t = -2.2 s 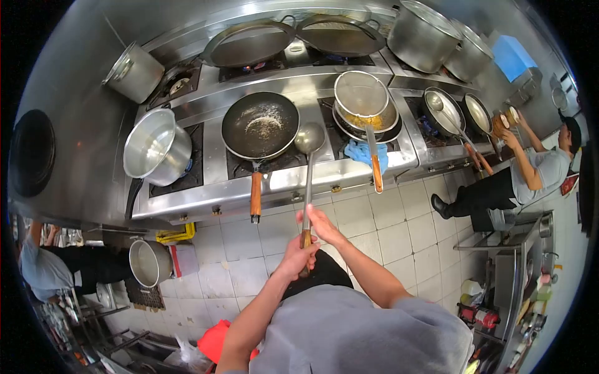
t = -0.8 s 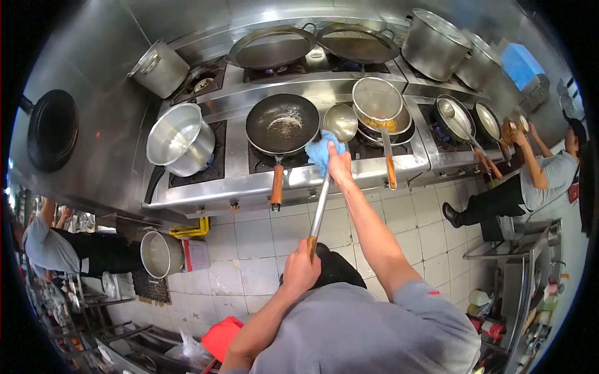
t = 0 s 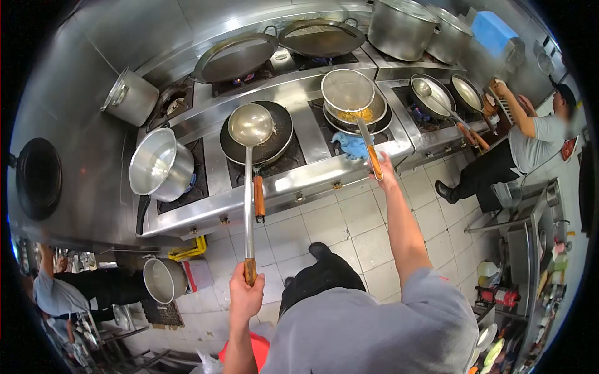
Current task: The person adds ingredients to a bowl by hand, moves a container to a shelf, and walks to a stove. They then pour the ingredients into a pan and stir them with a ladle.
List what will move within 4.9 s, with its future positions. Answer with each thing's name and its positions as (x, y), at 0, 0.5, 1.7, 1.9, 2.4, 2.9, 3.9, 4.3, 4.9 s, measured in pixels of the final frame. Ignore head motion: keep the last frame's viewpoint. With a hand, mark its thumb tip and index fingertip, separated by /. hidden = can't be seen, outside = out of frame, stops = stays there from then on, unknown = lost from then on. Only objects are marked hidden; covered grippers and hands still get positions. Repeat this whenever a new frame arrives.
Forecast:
long steel ladle with wooden handle: (249, 182) (258, 191) (334, 197) (337, 196) (322, 147) (324, 152) stops
left hand: (260, 274)/(254, 268) (275, 285)/(269, 278) (268, 267)/(268, 262) (243, 215)/(249, 213) (265, 193)/(262, 192) (275, 270)/(278, 271) (272, 336)/(269, 333) (298, 327)/(297, 323) (358, 317)/(344, 315)
right hand: (371, 159)/(373, 153) (336, 256)/(337, 260) (334, 228)/(338, 226) (338, 227)/(342, 226) (339, 189)/(341, 174) (328, 218)/(326, 207) (389, 306)/(391, 305) (400, 307)/(402, 307) (416, 287)/(415, 288)

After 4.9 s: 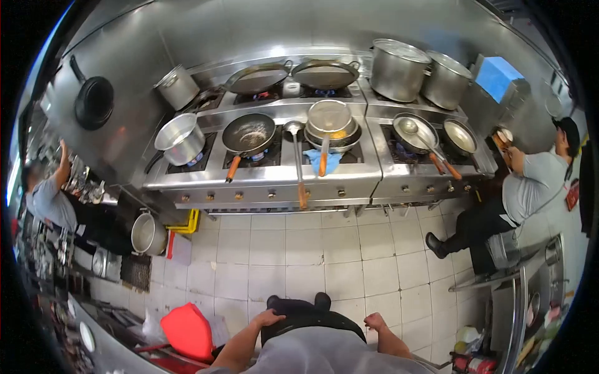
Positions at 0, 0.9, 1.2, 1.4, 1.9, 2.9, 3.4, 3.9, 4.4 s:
long steel ladle with wooden handle: (298, 161) (298, 161) (298, 161) (298, 161) (298, 161) (298, 161) (287, 144) (310, 98) (328, 88)
left hand: (285, 316)/(276, 313) (278, 311)/(272, 315) (274, 312)/(269, 314) (272, 315)/(266, 316) (275, 320)/(268, 322) (231, 332)/(231, 334) (239, 345)/(239, 346) (216, 291)/(215, 292) (247, 303)/(249, 306)
right hand: (363, 318)/(363, 319) (370, 315)/(370, 316) (367, 317)/(366, 318) (358, 311)/(358, 312) (360, 303)/(360, 305) (303, 201)/(312, 192) (280, 182)/(284, 178) (299, 113)/(301, 113) (322, 96)/(324, 96)

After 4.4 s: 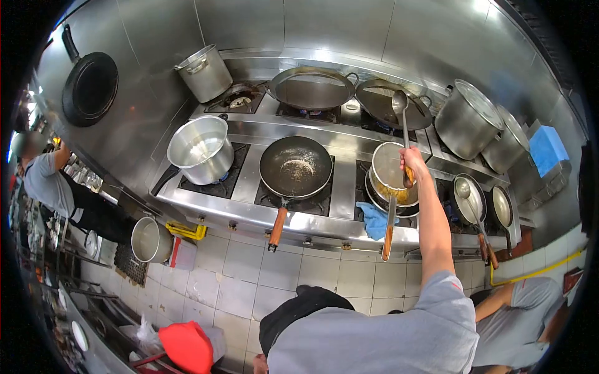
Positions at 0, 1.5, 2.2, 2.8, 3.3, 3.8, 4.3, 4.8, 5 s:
long steel ladle with wooden handle: (405, 134) (398, 130) (402, 130) (384, 144) (328, 199) (311, 204) (325, 199) (376, 151) (394, 133)
left hand: (265, 350)/(266, 352) (249, 349)/(247, 349) (246, 348)/(244, 348) (248, 350)/(248, 350) (249, 351)/(249, 352) (251, 355)/(251, 355) (253, 352)/(252, 351) stops
right hand: (401, 149)/(402, 147) (400, 131)/(394, 133) (408, 131)/(398, 132) (396, 154)/(379, 152) (326, 229)/(326, 223) (313, 233)/(317, 226) (328, 232)/(329, 223) (385, 170)/(373, 166) (389, 145)/(385, 146)

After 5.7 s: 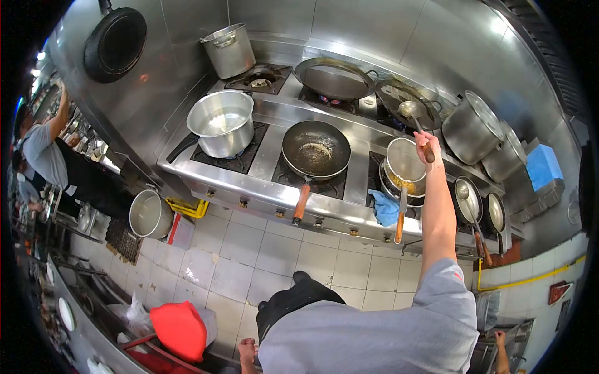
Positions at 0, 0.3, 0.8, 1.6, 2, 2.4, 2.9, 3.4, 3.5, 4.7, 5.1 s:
long steel ladle with wooden handle: (418, 127) (426, 129) (384, 163) (332, 175) (329, 180) (326, 187) (319, 183) (324, 201) (325, 186) (340, 198) (337, 200)
small steel bowl: hidden hidden outside outside outside outside outside outside outside (299, 138) (311, 133)
left hand: (252, 337)/(252, 337) (250, 337)/(249, 336) (249, 339)/(250, 339) (268, 353)/(270, 354) (261, 357)/(261, 357) outside/(218, 373) outside outside outside (283, 133)/(283, 135) (304, 132)/(305, 129)
right hand: (422, 128)/(416, 128) (429, 129)/(423, 129) (400, 176)/(386, 172) (338, 198)/(337, 195) (336, 195)/(335, 196) (331, 193)/(338, 200) (318, 188)/(317, 195) (328, 208)/(329, 213) (327, 199)/(329, 201) (343, 238)/(349, 225) (337, 242)/(349, 225)

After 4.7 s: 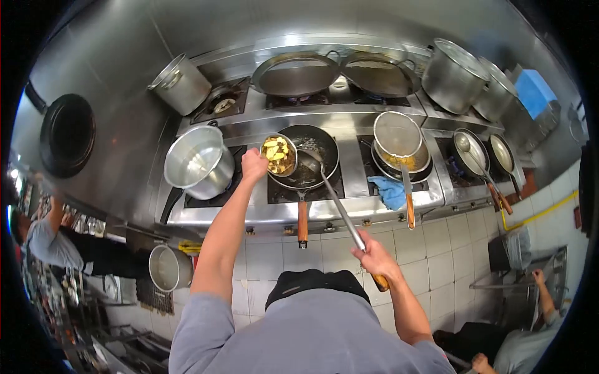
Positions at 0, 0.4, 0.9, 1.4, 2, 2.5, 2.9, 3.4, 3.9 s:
long steel ladle with wooden handle: (339, 208) (336, 211) (346, 203) (345, 188) (340, 195) stops
small steel bowl: (278, 155) (287, 146) (293, 143) (255, 165) (222, 331) outside outside outside hidden
left hand: (260, 157)/(261, 158) (281, 147)/(281, 143) (283, 154)/(285, 147) (249, 181)/(247, 190) (228, 342)/(232, 348) outside outside outside (289, 360)/(290, 360)
right hand: (354, 248)/(357, 230) (350, 254)/(356, 232) (367, 245)/(371, 220) (363, 220)/(363, 197) (341, 247)/(337, 239) (343, 313)/(346, 315) (316, 332)/(313, 329) (373, 312)/(376, 312) (352, 292)/(350, 288)

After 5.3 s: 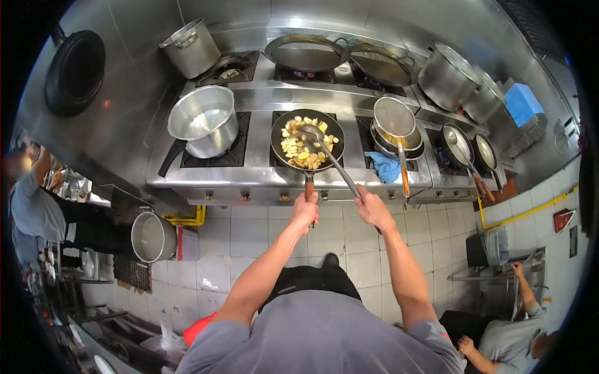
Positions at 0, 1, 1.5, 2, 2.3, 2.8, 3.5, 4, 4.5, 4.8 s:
long steel ladle with wooden handle: (337, 166) (362, 164) (346, 160) (335, 159) stops
black frying pan with wooden handle: (308, 140) (306, 131) (306, 125) stops
left hand: (316, 189)/(315, 196) (322, 173)/(320, 179) (308, 171)/(312, 174) (314, 184)/(312, 183) (284, 213)/(287, 215) (293, 310)/(287, 309) (301, 332)/(293, 330) (302, 329)/(296, 327) (296, 332)/(294, 332) (297, 328)/(294, 328)
right hand: (361, 200)/(361, 184) (393, 186)/(389, 172) (370, 189)/(369, 175) (341, 181)/(346, 166) (366, 188)/(365, 191) (368, 296)/(368, 296) (376, 310)/(376, 311) (383, 298)/(382, 299) (383, 307)/(383, 306) (384, 310)/(384, 313)

